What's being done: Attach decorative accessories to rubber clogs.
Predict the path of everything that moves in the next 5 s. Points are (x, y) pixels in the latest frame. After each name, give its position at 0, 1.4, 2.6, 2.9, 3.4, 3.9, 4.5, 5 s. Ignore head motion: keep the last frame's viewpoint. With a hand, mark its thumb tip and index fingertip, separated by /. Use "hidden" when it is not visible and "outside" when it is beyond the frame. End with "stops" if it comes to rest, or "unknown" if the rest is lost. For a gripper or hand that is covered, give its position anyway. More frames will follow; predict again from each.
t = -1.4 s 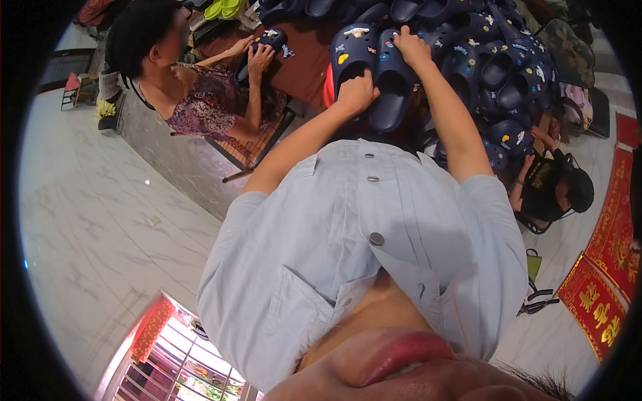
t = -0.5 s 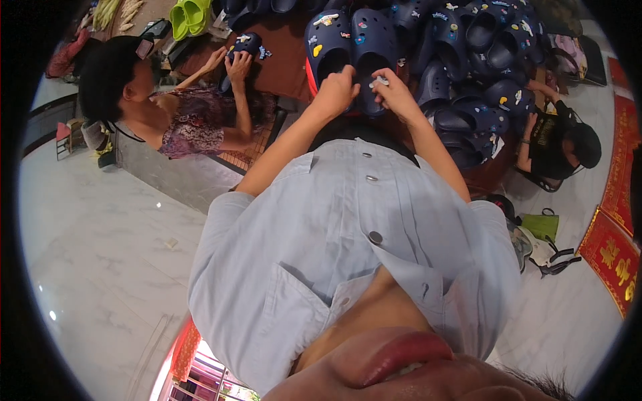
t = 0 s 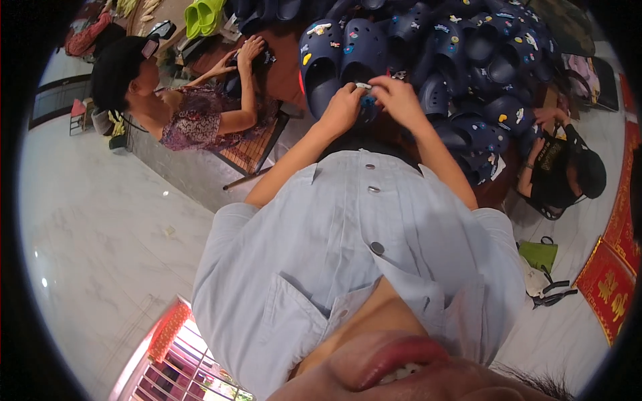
white cartoon dog charm: (319, 28) (319, 28) (319, 28) (319, 28) (321, 29) (333, 38) (352, 52) (364, 89)
left hand: (356, 103)/(365, 92) (351, 75)/(347, 59) (352, 77)/(348, 60) (328, 60)/(323, 45) (321, 42)/(305, 48) (313, 45)/(307, 48) (309, 53)/(308, 54) (362, 101)/(363, 97)
right hand: (376, 90)/(371, 85) (357, 88)/(364, 83) (365, 81)/(370, 81) (361, 93)/(364, 85) (314, 32)/(329, 15) (319, 28)/(321, 22) (357, 45)/(359, 44) (375, 106)/(374, 94)

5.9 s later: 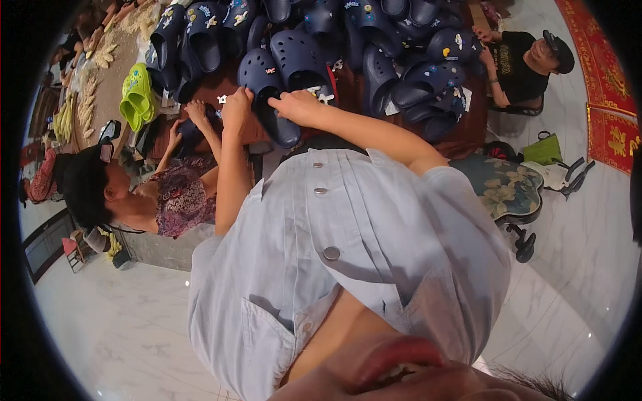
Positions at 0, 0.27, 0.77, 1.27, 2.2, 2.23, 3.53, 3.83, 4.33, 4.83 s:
left hand: (252, 89)/(245, 96) (247, 95)/(243, 100) (254, 95)/(248, 93) (256, 96)/(250, 94) (258, 93)/(250, 96) (259, 94)/(251, 95) (254, 95)/(249, 100) (260, 99)/(252, 99) (315, 105)/(312, 101) (314, 107)/(313, 103)
right hand: (279, 116)/(274, 104) (284, 114)/(284, 109) (289, 108)/(288, 107) (289, 110)/(288, 107) (291, 111)/(289, 108) (291, 112)/(289, 108) (294, 111)/(292, 107) (309, 91)/(308, 89) (338, 91)/(337, 84) (334, 102)/(327, 92)

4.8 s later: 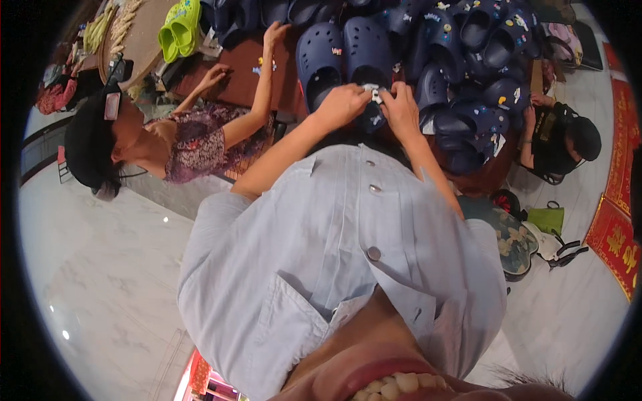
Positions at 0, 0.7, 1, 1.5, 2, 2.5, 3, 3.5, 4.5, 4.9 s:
white cartoon dog charm: (376, 96) (393, 93) (400, 91) (412, 89) (408, 85) (403, 75) (371, 27) (363, 25) (362, 27) (366, 21)
left hand: (365, 104)/(365, 99) (372, 92)/(377, 83) (372, 94)/(375, 88) (368, 92)/(378, 84) (369, 98)/(380, 90) (355, 90)/(368, 77) (358, 77)/(345, 49) (353, 77)/(346, 53) stops
right hand: (385, 106)/(382, 94) (381, 107)/(377, 98) (381, 106)/(376, 99) (410, 90)/(415, 87) (410, 87)/(411, 82) (407, 78)/(408, 75) (375, 28)/(377, 25) (366, 25)/(377, 19) (361, 24)/(368, 18) (359, 20)/(368, 18)

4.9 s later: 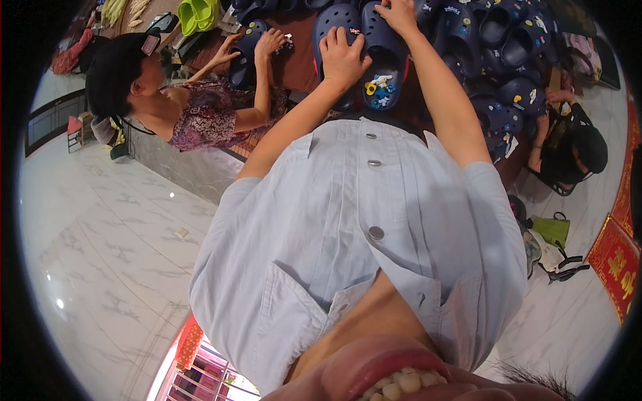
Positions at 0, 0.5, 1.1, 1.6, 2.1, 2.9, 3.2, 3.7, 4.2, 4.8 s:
small blue charm: hidden hidden hidden (397, 67) (377, 18) (377, 15) (375, 17) stops
right hand: (378, 6)/(388, 5) (417, 71)/(418, 67) (394, 89)/(390, 82) (401, 71)/(400, 64) (375, 19)/(376, 14) (383, 27)/(376, 21) (375, 26)/(376, 25) (392, 24)/(376, 21) (397, 75)/(393, 69) (386, 96)/(382, 86)

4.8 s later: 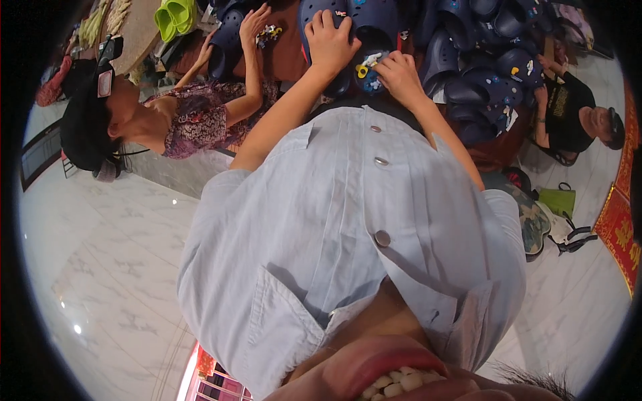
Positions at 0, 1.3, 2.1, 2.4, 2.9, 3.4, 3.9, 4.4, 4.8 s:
blue flower charm: (373, 68) (389, 17) stops
small pink and white charm: hidden hidden hidden hidden hidden (402, 33) (389, 27) stops
right hand: (381, 78)/(375, 69) (389, 19)/(390, 18) (410, 34)/(405, 23) (382, 85)/(379, 81) (376, 82)/(372, 78) (400, 39)/(402, 35) (393, 33)/(394, 30) (400, 42)/(397, 31) (378, 75)/(370, 65)

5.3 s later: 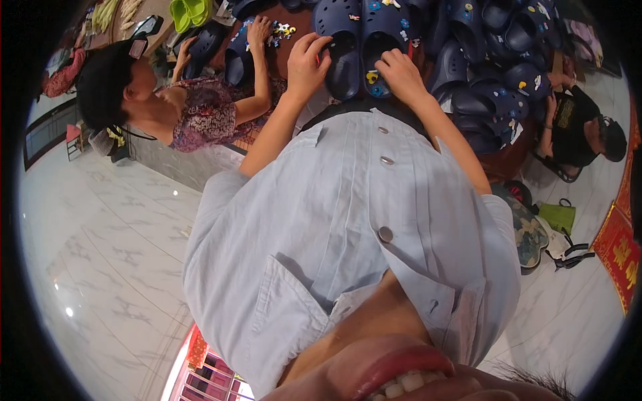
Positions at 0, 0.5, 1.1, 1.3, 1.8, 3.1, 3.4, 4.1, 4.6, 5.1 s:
white cartoon dog charm: (370, 55) (359, 47) (320, 11) outside outside (328, 2) (328, 2) (328, 0) (321, 3) (323, 6)
left hand: (329, 52)/(330, 39) (360, 60)/(362, 43) (319, 15)/(320, 15) outside outside (313, 15)/(327, 4) (313, 13)/(328, 4) outside (322, 4)/outside (326, 7)/outside
right hand: (385, 73)/(378, 65) (363, 49)/(369, 46) (357, 70)/(349, 59) (355, 77)/(346, 69) (352, 81)/(345, 71) (348, 80)/(344, 73) (348, 80)/(341, 71) (350, 82)/(345, 74) (345, 81)/(344, 75) (343, 84)/(343, 77)

